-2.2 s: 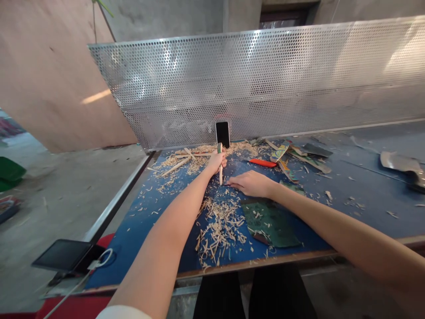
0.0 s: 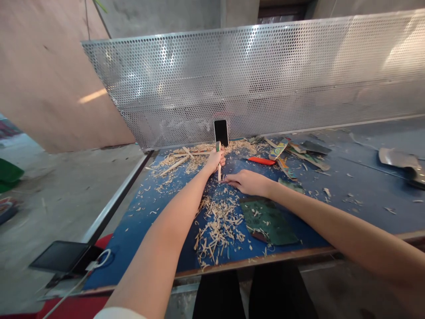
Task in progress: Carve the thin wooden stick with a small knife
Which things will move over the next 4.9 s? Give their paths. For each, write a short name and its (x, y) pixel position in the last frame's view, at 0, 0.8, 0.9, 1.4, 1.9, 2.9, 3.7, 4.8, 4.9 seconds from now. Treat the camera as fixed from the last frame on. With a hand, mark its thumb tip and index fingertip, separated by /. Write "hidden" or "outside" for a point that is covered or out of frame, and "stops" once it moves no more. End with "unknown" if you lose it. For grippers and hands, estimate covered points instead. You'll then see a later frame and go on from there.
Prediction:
left hand: (228, 152)/(223, 150) (228, 152)/(224, 149) (228, 152)/(224, 149) (228, 152)/(224, 150) (228, 152)/(226, 150) (224, 141)/(224, 151) (229, 144)/(223, 150) (225, 142)/(226, 147) (224, 142)/(226, 147)

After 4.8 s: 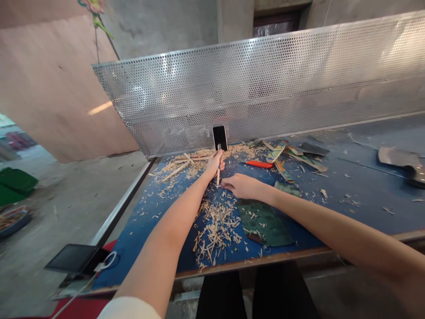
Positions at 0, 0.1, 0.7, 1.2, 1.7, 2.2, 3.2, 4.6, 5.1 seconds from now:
small carving knife: (224, 186) (224, 188) (223, 188) (222, 185) (222, 186) (226, 183) (229, 177) (259, 147) (257, 151)
right hand: (225, 187)/(225, 191) (225, 189)/(225, 192) (225, 189)/(224, 189) (228, 187)/(225, 187) (226, 188)/(221, 188) (226, 185)/(226, 185) (229, 178)/(228, 178) (256, 149)/(257, 155) (253, 151)/(255, 157)

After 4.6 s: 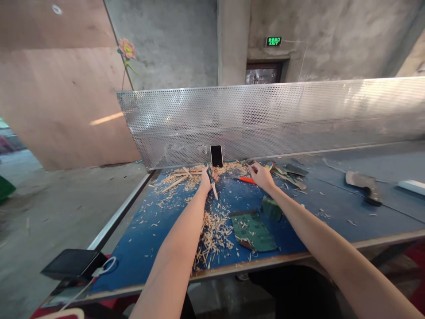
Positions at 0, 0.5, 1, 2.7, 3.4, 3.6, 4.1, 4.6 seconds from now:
small carving knife: (251, 166) (249, 169) (247, 172) (226, 183) (226, 187) (225, 188) stops
right hand: (248, 167)/(249, 173) (246, 169)/(247, 174) (243, 172)/(246, 178) (227, 184)/(222, 184) (225, 189)/(221, 190) (224, 190)/(221, 192) (224, 197)/(223, 201) (223, 193)/(223, 196)

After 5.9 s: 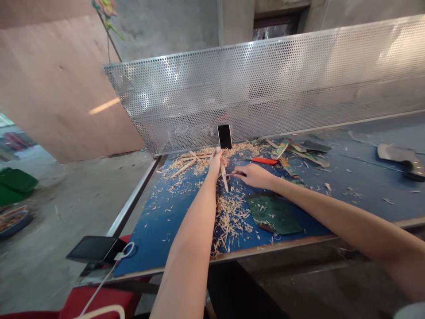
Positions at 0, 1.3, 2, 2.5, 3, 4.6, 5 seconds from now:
small carving knife: (234, 174) (234, 175) (233, 174) (232, 180) (233, 183) stops
right hand: (234, 176)/(234, 178) (233, 177)/(232, 179) (232, 176)/(231, 177) (234, 182)/(226, 180) (232, 186)/(228, 186) (232, 186)/(227, 186) (232, 188)/(230, 190)

